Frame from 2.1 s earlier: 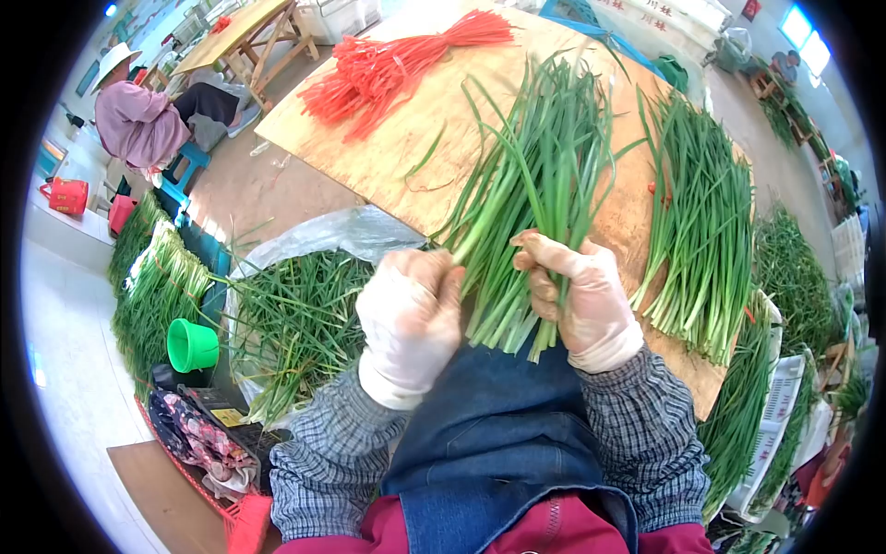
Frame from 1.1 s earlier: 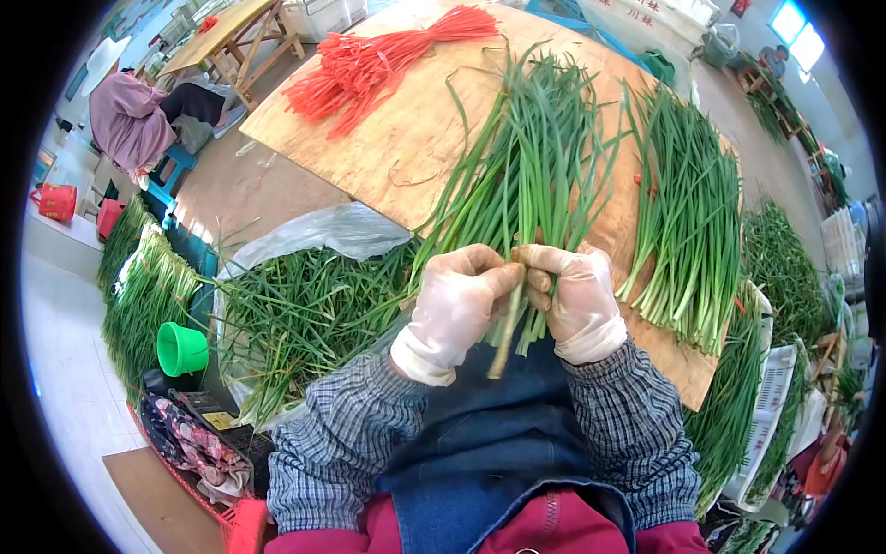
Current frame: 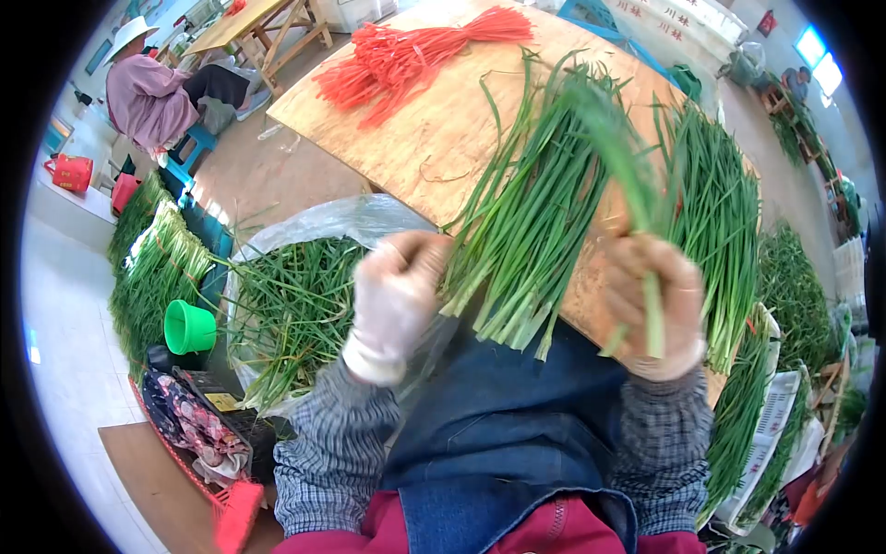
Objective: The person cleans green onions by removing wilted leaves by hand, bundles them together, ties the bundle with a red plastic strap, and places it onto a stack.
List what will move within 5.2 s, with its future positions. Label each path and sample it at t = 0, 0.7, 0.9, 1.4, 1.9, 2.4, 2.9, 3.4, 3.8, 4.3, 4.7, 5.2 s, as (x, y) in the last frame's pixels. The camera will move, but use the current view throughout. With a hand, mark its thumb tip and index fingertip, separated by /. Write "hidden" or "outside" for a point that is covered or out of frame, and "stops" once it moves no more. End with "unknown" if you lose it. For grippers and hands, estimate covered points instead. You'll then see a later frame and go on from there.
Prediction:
bunch of cleaned green onions: (630, 187) (610, 228) (570, 231) (556, 237) (542, 228) (564, 229) (556, 234) (644, 230) (619, 231) (654, 245) (653, 246) (639, 249)
left hand: (447, 245)/(446, 245) (436, 250)/(451, 250) (486, 294)/(493, 268) (475, 278)/(493, 269) (478, 286)/(479, 270) (427, 280)/(433, 268) (504, 255)/(510, 253) (246, 311)/(250, 314) (465, 244)/(455, 245) (254, 345)/(246, 344) (462, 282)/(460, 273) (456, 343)/(458, 331)
right hand: (652, 234)/(621, 225) (587, 262)/(572, 272) (525, 271)/(521, 280) (513, 291)/(515, 287) (503, 270)/(500, 274) (531, 259)/(519, 262) (523, 285)/(509, 275) (652, 269)/(608, 255) (610, 277)/(588, 271) (645, 281)/(623, 278) (634, 282)/(613, 281) (622, 290)/(600, 283)

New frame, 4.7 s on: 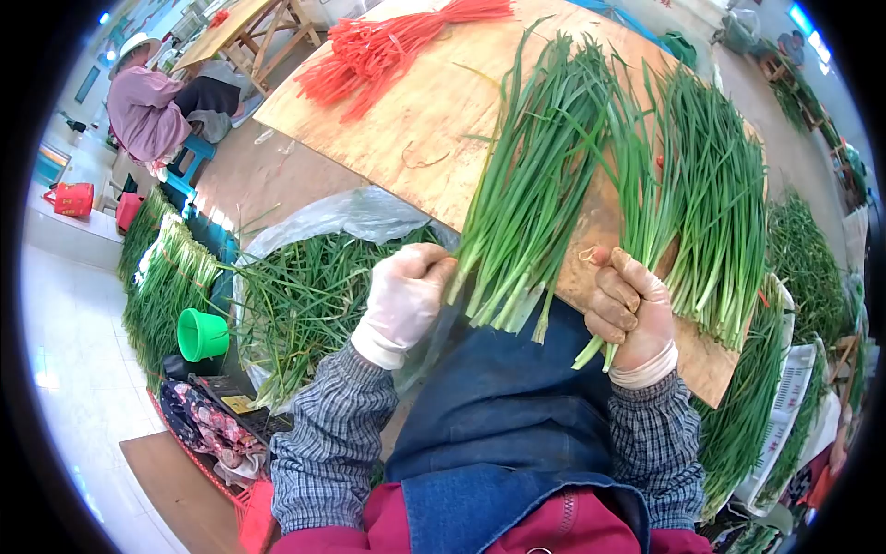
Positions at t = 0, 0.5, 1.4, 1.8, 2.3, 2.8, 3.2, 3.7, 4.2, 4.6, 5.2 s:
bunch of cleaned green onions: (644, 215) (630, 220) (618, 229) (618, 228) (645, 227) (661, 228) (649, 225) (632, 220) (634, 224) (724, 194) (710, 198)
loose pile of untrimmed green onions: (526, 194) (526, 194) (526, 194) (526, 194) (526, 194) (526, 194) (526, 194) (526, 194) (526, 194) (508, 134) (473, 126)
left hand: (446, 266)/(444, 257) (439, 330)/(439, 317) (518, 292)/(522, 295) (555, 261)/(549, 279) (557, 285)/(536, 275) (318, 235)/(327, 241) (535, 329)/(519, 314) (470, 340)/(484, 347) (487, 297)/(503, 277) (453, 114)/(456, 91) (562, 302)/(546, 290)
right hand: (626, 256)/(602, 256) (614, 265)/(591, 258) (584, 264)/(575, 267) (600, 259)/(584, 255) (634, 263)/(617, 254) (642, 259)/(625, 265) (623, 265)/(609, 275) (596, 257)/(591, 259) (619, 271)/(600, 268) (719, 236)/(684, 216) (708, 225)/(675, 210)

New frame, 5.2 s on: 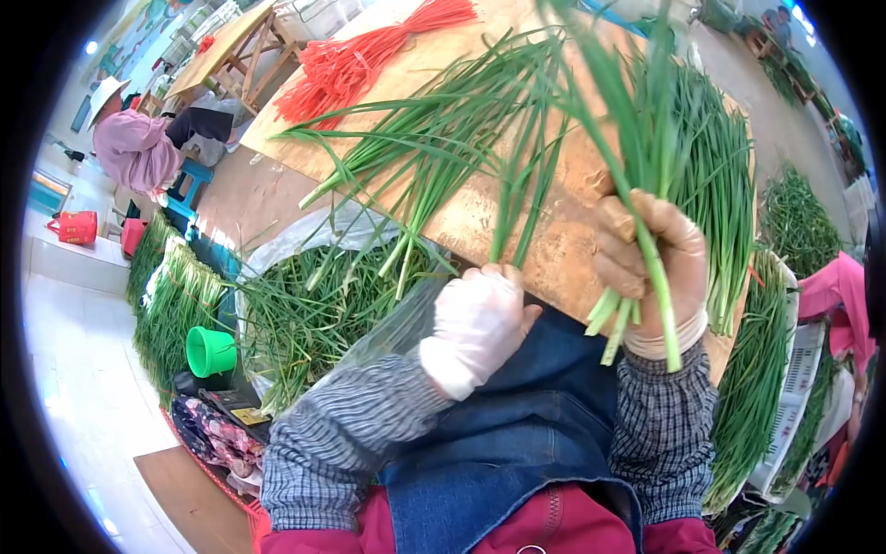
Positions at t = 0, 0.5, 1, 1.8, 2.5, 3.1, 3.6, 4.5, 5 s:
bunch of cleaned green onions: (648, 166) (562, 189) (600, 137) (559, 181) (537, 204) (542, 193) (546, 186) (583, 192) (568, 188)
left hand: (526, 294)/(506, 283) (256, 377)/(253, 373) (299, 130)/(301, 123) (486, 175)/(484, 186) (445, 292)/(442, 297) (322, 309)/(339, 316) (349, 243)/(310, 220) (480, 300)/(478, 284) (385, 234)/(381, 234)
right hand: (651, 196)/(608, 184) (558, 236)/(533, 233) (627, 216)/(593, 216) (520, 231)/(509, 231) (485, 248)/(489, 246) (511, 235)/(506, 236) (570, 217)/(527, 226) (565, 246)/(551, 240) (559, 234)/(536, 219)

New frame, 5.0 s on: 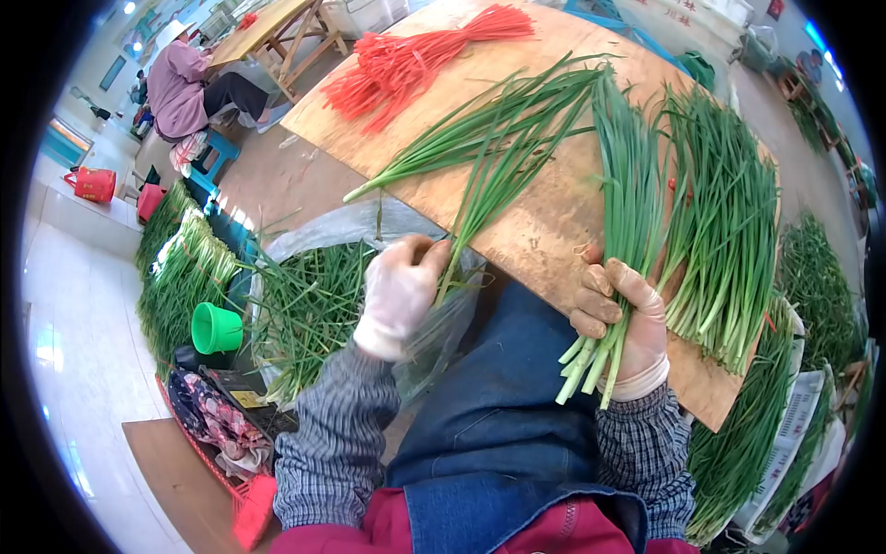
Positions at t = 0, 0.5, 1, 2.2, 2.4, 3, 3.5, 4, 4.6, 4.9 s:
bunch of cleaned green onions: (633, 229) (554, 222) (582, 219) (590, 221) (582, 220) (580, 222) (566, 225) (574, 224) (604, 225) (585, 236)
loose pile of untrimmed green onions: (485, 138) (485, 138) (485, 138) (485, 138) (485, 138) (500, 215) (519, 259) hidden hidden hidden
left hand: (438, 244)/(432, 242) (499, 310)/(499, 308) (319, 301)/(309, 303) (364, 317)/(364, 324) (326, 275)/(316, 280) (445, 272)/(450, 277) (459, 307)/(454, 308) (367, 336)/(362, 332) (279, 332)/(274, 333) (488, 361)/(488, 313)
right hand: (619, 270)/(599, 252) (519, 267)/(507, 271) (557, 275)/(543, 259) (546, 279)/(540, 269) (555, 281)/(545, 268) (542, 277)/(535, 276) (527, 274)/(526, 264) (526, 277)/(525, 269) (558, 269)/(549, 267) (545, 295)/(538, 287)

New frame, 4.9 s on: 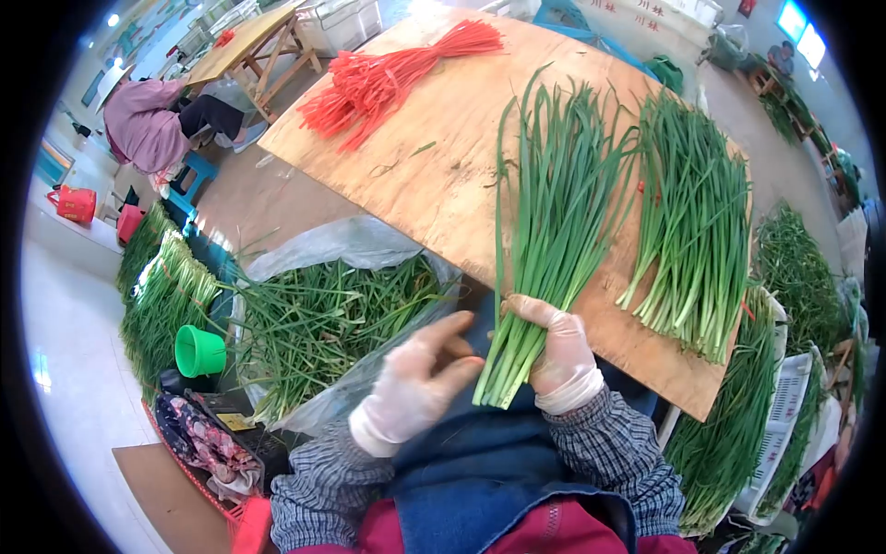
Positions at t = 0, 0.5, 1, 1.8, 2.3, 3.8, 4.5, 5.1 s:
bunch of cleaned green onions: (554, 242) (614, 229) (346, 332) (466, 272) (507, 224) (705, 246) (682, 232) (682, 232)
left hand: (468, 367)/(465, 321) (539, 373)/(557, 337) (358, 450)/(375, 392) (478, 324)/(484, 319) (520, 345)/(506, 244) (752, 201)/(722, 195) (649, 252)/(645, 247) (653, 236)/(646, 228)
right hand: (518, 301)/(511, 294) (593, 292)/(583, 287) (372, 433)/(364, 408) (425, 392)/(408, 381) (513, 232)/(504, 213) (739, 174)/(735, 174) (716, 180)/(737, 179) (772, 193)/(777, 194)

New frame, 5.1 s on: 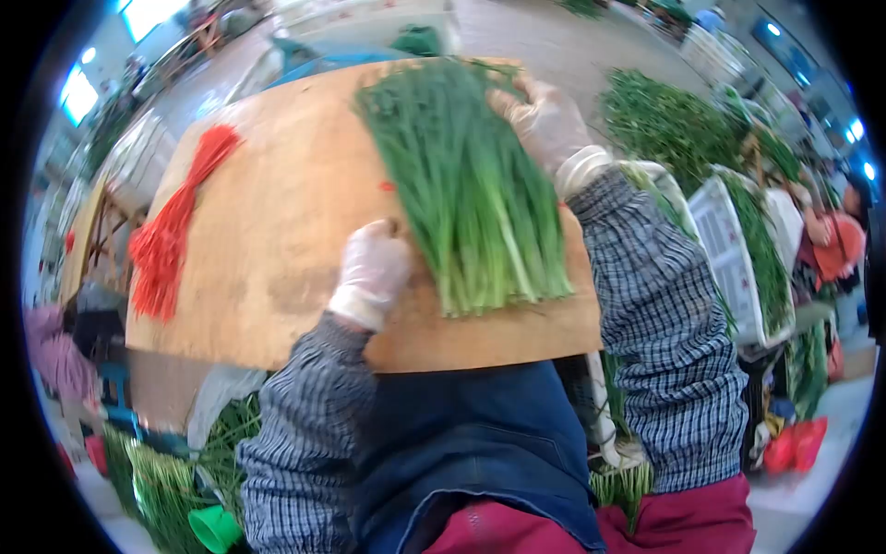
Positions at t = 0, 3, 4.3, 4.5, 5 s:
handful of green onions with wilted leaves: hidden hidden (631, 219) (659, 212) (632, 227)

